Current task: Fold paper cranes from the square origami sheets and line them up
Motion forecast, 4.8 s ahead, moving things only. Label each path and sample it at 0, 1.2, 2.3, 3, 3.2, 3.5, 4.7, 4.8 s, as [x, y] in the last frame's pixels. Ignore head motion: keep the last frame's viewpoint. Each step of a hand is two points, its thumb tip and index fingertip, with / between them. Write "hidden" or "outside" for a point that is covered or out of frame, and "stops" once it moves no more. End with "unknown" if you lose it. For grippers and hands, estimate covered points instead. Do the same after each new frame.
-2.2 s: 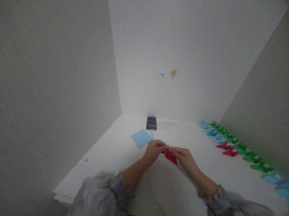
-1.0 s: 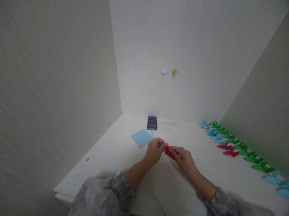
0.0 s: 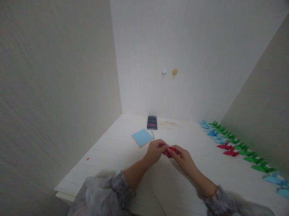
red origami paper: [170, 152] [174, 142] [172, 149] stops
left hand: [169, 146]/[168, 148] [169, 143]/[170, 149] [173, 150]/[171, 146] [172, 148]/[172, 145] [173, 149]/[170, 145] [172, 149]/[171, 148] [172, 148]/[164, 141] [171, 148]/[163, 141]
right hand: [170, 149]/[167, 153] [175, 144]/[178, 138] [174, 149]/[175, 147] [176, 149]/[175, 147] [176, 149]/[175, 148] [177, 150]/[175, 150] [175, 149]/[177, 144] [175, 149]/[178, 143]

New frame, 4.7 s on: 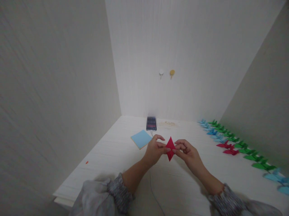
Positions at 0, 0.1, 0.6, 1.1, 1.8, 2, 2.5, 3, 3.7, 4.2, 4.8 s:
red origami paper: [170, 149] [171, 149] [169, 151] [169, 153] [167, 154] [167, 155] [166, 155] [166, 155] [166, 155] [168, 153] [170, 148]
left hand: [171, 149]/[163, 141] [170, 148]/[162, 142] [172, 151]/[162, 141] [170, 149]/[163, 140] [168, 145]/[170, 149] [168, 144]/[169, 150] [166, 142]/[166, 150] [165, 141]/[165, 143] [164, 139]/[164, 143] [171, 149]/[167, 145] [170, 147]/[166, 144]
right hand: [174, 149]/[176, 144] [174, 149]/[177, 143] [173, 151]/[176, 143] [173, 152]/[175, 143] [170, 154]/[170, 151] [170, 154]/[170, 152] [169, 154]/[170, 153] [169, 155]/[170, 153] [169, 155]/[169, 153] [171, 152]/[174, 144] [174, 148]/[173, 146]

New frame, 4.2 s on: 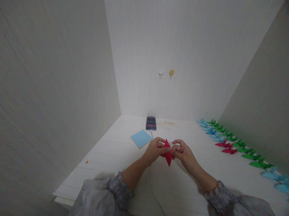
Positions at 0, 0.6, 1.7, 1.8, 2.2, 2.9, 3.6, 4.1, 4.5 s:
left hand: [170, 148]/[166, 144] [169, 146]/[166, 143] [167, 146]/[168, 145] [168, 147]/[168, 146] [168, 148]/[169, 146] [165, 147]/[168, 144] [170, 150]/[172, 154] [171, 153]/[173, 156] [172, 157]/[173, 155]
right hand: [171, 151]/[174, 144] [173, 147]/[173, 145] [172, 149]/[171, 151] [171, 150]/[171, 152] [172, 152]/[171, 153] [173, 154]/[167, 151] [173, 156]/[168, 157] [173, 157]/[169, 159] [172, 159]/[170, 160]

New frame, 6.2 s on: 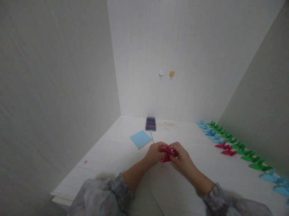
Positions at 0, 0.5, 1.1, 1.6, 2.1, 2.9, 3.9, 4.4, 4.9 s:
left hand: [166, 155]/[169, 148] [165, 158]/[166, 149] [166, 155]/[167, 150] [166, 155]/[167, 149] [167, 154]/[169, 147] [170, 150]/[168, 145] [167, 146]/[168, 147] [169, 148]/[169, 146] [171, 149]/[170, 148]
right hand: [172, 155]/[168, 152] [172, 154]/[169, 154] [171, 152]/[168, 151] [173, 150]/[169, 151] [175, 151]/[169, 150] [171, 149]/[169, 147] [172, 148]/[170, 146] [174, 150]/[169, 146] [176, 149]/[171, 146]

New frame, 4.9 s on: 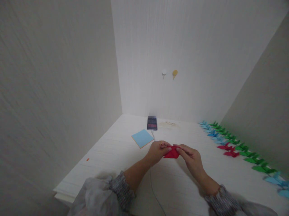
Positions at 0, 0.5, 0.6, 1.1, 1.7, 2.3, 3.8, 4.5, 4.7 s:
red origami paper: [172, 152] [171, 151] [171, 151] [172, 152] [171, 151] [172, 153] [168, 149] [169, 145] [167, 144]
left hand: [172, 149]/[172, 148] [170, 147]/[170, 146] [170, 147]/[171, 146] [171, 148]/[171, 147] [169, 147]/[170, 147] [171, 149]/[171, 148] [168, 147]/[168, 146] [170, 145]/[172, 147] [168, 142]/[170, 144]
right hand: [177, 149]/[173, 146] [177, 148]/[174, 146] [175, 148]/[173, 147] [177, 148]/[172, 147] [177, 146]/[173, 144] [175, 147]/[172, 148] [172, 149]/[169, 147] [173, 149]/[171, 145] [171, 150]/[168, 141]

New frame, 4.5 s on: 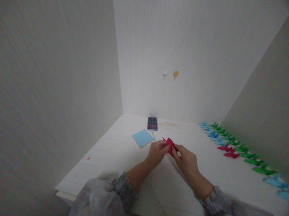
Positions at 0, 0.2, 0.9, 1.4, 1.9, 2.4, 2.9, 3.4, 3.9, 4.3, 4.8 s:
red origami paper: [170, 146] [168, 144] [168, 148] [173, 159] [174, 159] [173, 159] [172, 155] [167, 147] [162, 143] [167, 147] [167, 149]
left hand: [171, 146]/[172, 147] [168, 142]/[170, 145] [169, 143]/[170, 147] [176, 153]/[174, 158] [177, 154]/[174, 160] [175, 154]/[172, 160] [175, 152]/[173, 155] [169, 144]/[167, 147] [162, 138]/[162, 141] [168, 143]/[162, 134] [169, 143]/[169, 145]
right hand: [173, 149]/[172, 145] [171, 151]/[169, 142] [175, 149]/[169, 146] [175, 147]/[172, 148] [177, 145]/[175, 151] [175, 146]/[174, 151] [175, 145]/[172, 148] [170, 149]/[167, 154] [167, 154]/[167, 159] [169, 148]/[168, 151] [169, 150]/[171, 155]

